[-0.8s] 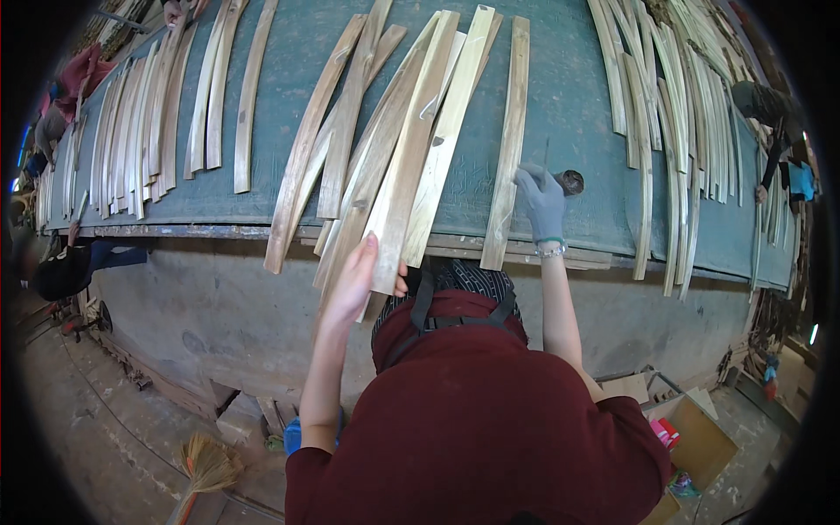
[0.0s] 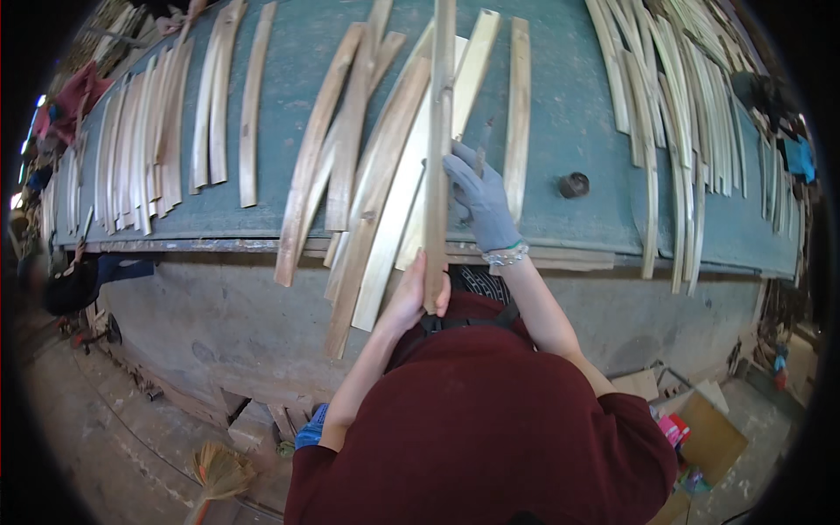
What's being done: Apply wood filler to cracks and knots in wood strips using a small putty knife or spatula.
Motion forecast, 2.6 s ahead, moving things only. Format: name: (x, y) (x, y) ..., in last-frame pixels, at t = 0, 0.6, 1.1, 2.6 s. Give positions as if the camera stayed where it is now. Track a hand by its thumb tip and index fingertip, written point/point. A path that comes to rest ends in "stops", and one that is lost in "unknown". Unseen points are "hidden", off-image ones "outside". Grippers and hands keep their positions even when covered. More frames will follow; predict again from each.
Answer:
pale wood strip with dark knot: (440, 151) (246, 197) (232, 185) (286, 162)
small putty knife: (483, 150) (505, 166) (488, 171) (485, 185)
left hand: (419, 249)/(445, 269) (264, 283)/(276, 285) (263, 278)/(237, 274) (306, 265)/(286, 236)
right hand: (450, 161)/(445, 148) (478, 174)/(483, 167) (462, 186)/(468, 181) (464, 200)/(465, 196)

